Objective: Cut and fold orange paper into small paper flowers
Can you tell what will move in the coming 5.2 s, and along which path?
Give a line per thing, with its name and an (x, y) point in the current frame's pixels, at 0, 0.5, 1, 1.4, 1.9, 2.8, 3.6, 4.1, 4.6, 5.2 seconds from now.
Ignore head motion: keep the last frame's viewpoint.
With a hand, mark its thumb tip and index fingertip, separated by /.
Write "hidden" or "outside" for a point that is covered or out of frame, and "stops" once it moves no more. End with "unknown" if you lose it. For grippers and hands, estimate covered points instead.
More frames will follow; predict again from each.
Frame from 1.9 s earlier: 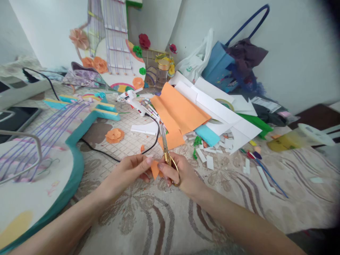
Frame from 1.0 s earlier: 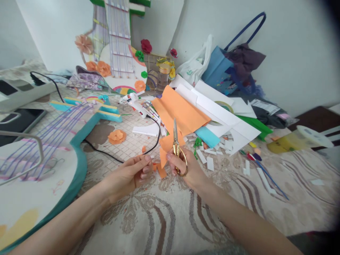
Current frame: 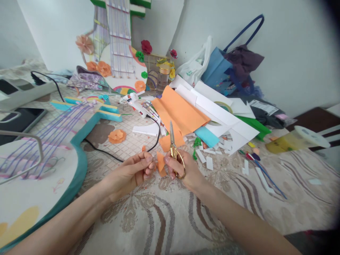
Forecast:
gold-handled scissors: (173, 149) (172, 151) (175, 148) (173, 148) (173, 148) (174, 147) (173, 146) (173, 147) (180, 143) (173, 143)
small folded orange paper piece: (160, 161) (158, 164) (152, 169) (152, 170) (151, 169) (150, 169) (152, 169) (152, 169) (154, 173) (156, 170)
left hand: (154, 160)/(153, 161) (155, 159)/(155, 160) (154, 160)/(153, 163) (156, 164)/(153, 164) (156, 165)/(160, 162) (157, 163)/(160, 162) (159, 164)/(163, 161) (159, 162)/(162, 166) (160, 167)/(166, 160) (159, 164)/(162, 159)
right hand: (164, 159)/(168, 163) (163, 160)/(166, 166) (164, 159)/(164, 158) (163, 162)/(160, 161) (162, 163)/(159, 159) (162, 160)/(160, 157) (165, 155)/(160, 157) (162, 159)/(160, 158) (171, 147)/(172, 154) (173, 149)/(176, 148)

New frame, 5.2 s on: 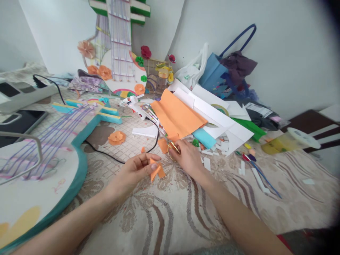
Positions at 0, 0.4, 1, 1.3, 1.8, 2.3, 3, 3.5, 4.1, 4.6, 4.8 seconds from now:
small folded orange paper piece: (155, 170) (154, 168) (156, 164) (156, 163) (153, 162) (153, 169) (152, 171) (156, 165) (157, 165) (156, 165) (156, 161)
left hand: (158, 164)/(160, 160) (157, 162)/(157, 157) (156, 160)/(154, 164) (150, 153)/(154, 162) (156, 160)/(152, 164) (158, 162)/(153, 168) (155, 158)/(151, 165) (156, 162)/(155, 161) (155, 169)/(157, 162) (159, 167)/(156, 166) (157, 164)/(154, 166)
right hand: (171, 150)/(175, 149) (170, 148)/(167, 154) (158, 162)/(162, 164) (162, 161)/(161, 163) (158, 161)/(158, 165) (156, 167)/(159, 171) (154, 170)/(157, 173) (159, 162)/(162, 167) (165, 164)/(160, 160) (159, 165)/(163, 167) (159, 164)/(163, 167)

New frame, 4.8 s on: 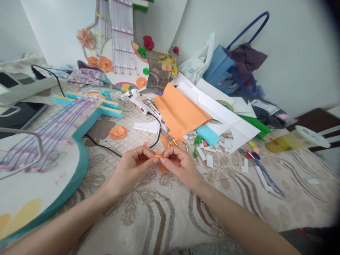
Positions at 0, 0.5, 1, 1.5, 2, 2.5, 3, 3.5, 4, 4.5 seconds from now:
left hand: (160, 159)/(156, 162) (158, 157)/(156, 155) (161, 160)/(160, 158) (159, 158)/(158, 158) (160, 160)/(158, 156) (159, 158)/(158, 164) (164, 164)/(158, 169) (160, 159)/(156, 165) (155, 159)/(157, 157) (156, 158)/(159, 157)

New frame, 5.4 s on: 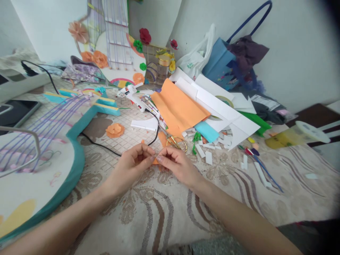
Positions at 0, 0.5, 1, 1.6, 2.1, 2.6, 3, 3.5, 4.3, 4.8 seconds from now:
left hand: (156, 156)/(156, 155) (154, 151)/(154, 160) (156, 157)/(156, 160) (158, 161)/(157, 164) (156, 159)/(156, 162) (159, 159)/(156, 163) (157, 160)/(154, 163) (157, 160)/(155, 164) (157, 160)/(156, 164) (160, 162)/(156, 163)
right hand: (157, 158)/(161, 164) (160, 154)/(161, 160) (160, 162)/(156, 152) (164, 156)/(165, 157) (164, 158)/(155, 158) (158, 158)/(159, 158) (158, 158)/(159, 157) (157, 157)/(159, 158) (157, 155)/(161, 149) (158, 155)/(161, 150)

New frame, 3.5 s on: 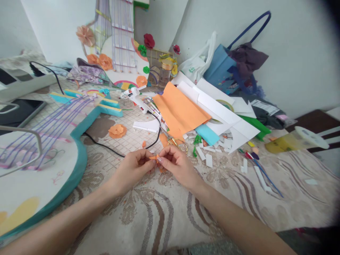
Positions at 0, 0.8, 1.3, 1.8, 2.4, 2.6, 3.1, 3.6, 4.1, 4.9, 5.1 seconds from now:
small folded orange paper piece: (154, 158) (155, 157) (155, 157) (155, 155) (156, 157) (157, 157) (156, 150) (153, 150) (156, 141) (149, 145) (148, 146)
left hand: (159, 161)/(156, 165) (159, 161)/(157, 166) (162, 163)/(157, 164) (157, 161)/(155, 165) (157, 153)/(154, 161) (152, 156)/(152, 157) (154, 158)/(157, 158) (149, 156)/(152, 162) (146, 145)/(148, 149) (151, 148)/(150, 152) (152, 148)/(149, 154)
right hand: (159, 159)/(161, 159) (159, 156)/(163, 151) (160, 156)/(163, 152) (158, 157)/(160, 153) (158, 158)/(160, 152) (160, 154)/(162, 149) (158, 153)/(161, 149) (155, 153)/(159, 150) (159, 144)/(162, 141) (154, 147)/(156, 144) (152, 150)/(155, 145)

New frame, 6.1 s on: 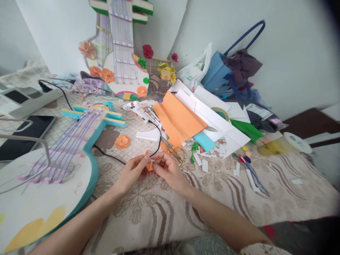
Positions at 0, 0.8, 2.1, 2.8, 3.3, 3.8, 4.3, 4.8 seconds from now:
left hand: (152, 156)/(151, 167) (156, 162)/(153, 169) stops
right hand: (153, 165)/(153, 161) (158, 160)/(158, 155) (158, 163)/(158, 165) stops

